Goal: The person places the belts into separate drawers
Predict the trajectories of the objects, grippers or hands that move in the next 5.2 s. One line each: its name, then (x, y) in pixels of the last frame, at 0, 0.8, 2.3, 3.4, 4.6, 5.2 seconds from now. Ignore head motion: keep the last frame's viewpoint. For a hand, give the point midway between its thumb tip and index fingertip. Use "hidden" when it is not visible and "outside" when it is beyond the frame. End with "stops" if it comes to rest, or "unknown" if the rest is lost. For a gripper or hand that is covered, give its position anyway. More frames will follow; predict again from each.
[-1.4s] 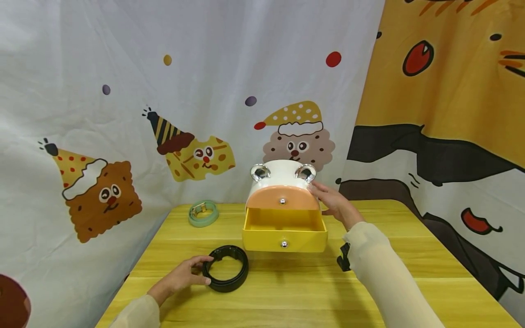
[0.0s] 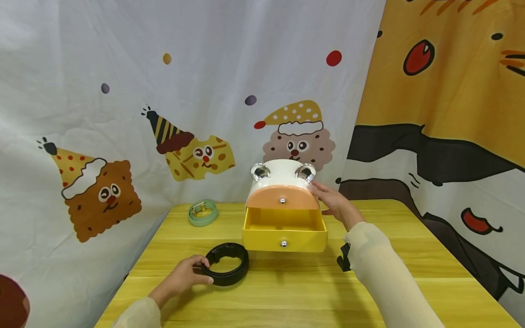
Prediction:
coiled black belt: (226, 264) (212, 249) (261, 218) (277, 220) stops
left hand: (211, 275) (197, 261) (243, 226) (264, 222) (274, 219) (273, 212)

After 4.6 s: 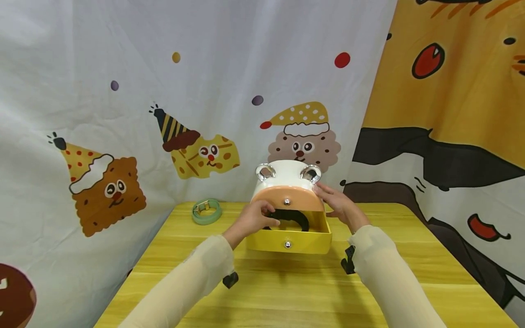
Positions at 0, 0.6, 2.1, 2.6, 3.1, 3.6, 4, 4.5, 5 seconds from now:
yellow drawer: (289, 234) (289, 234) (289, 234) (289, 234) (289, 234) (289, 233) (288, 231) (288, 227) (287, 223)
left hand: (279, 219) (278, 213) (284, 243) (289, 248) (291, 247) (291, 245) (291, 241) (290, 233) (289, 226)

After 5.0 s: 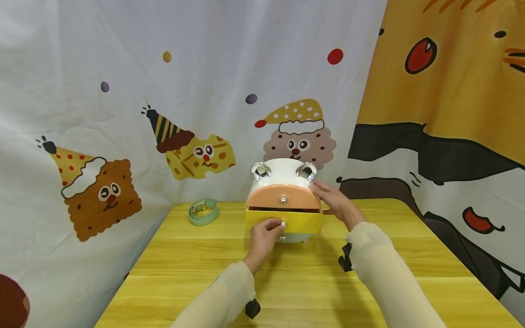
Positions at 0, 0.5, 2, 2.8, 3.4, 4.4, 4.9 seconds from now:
left hand: (286, 225) (286, 220) (282, 233) (284, 235) stops

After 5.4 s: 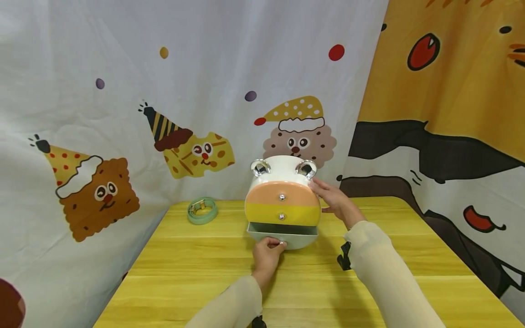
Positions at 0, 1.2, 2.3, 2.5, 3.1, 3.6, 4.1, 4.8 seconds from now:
gray-green drawer: (282, 237) (282, 246) stops
left hand: (285, 245) (284, 263) (282, 273) (274, 273) (250, 255) (232, 239) (219, 230) (203, 218)

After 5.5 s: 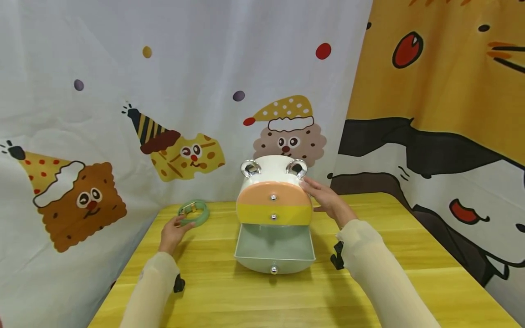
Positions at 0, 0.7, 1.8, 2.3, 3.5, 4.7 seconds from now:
coiled green belt: (194, 213) (194, 213) (195, 217) (196, 222) (204, 222) (242, 237)
left hand: (189, 220) (190, 221) (193, 229) (194, 235) (197, 235) (229, 249)

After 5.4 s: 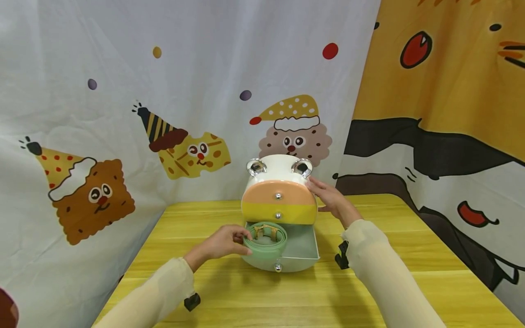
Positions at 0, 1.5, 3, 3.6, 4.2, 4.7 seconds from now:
coiled green belt: (266, 240) (274, 242) stops
left hand: (253, 250) (269, 249) (263, 242) (270, 264) (277, 274) (281, 273)

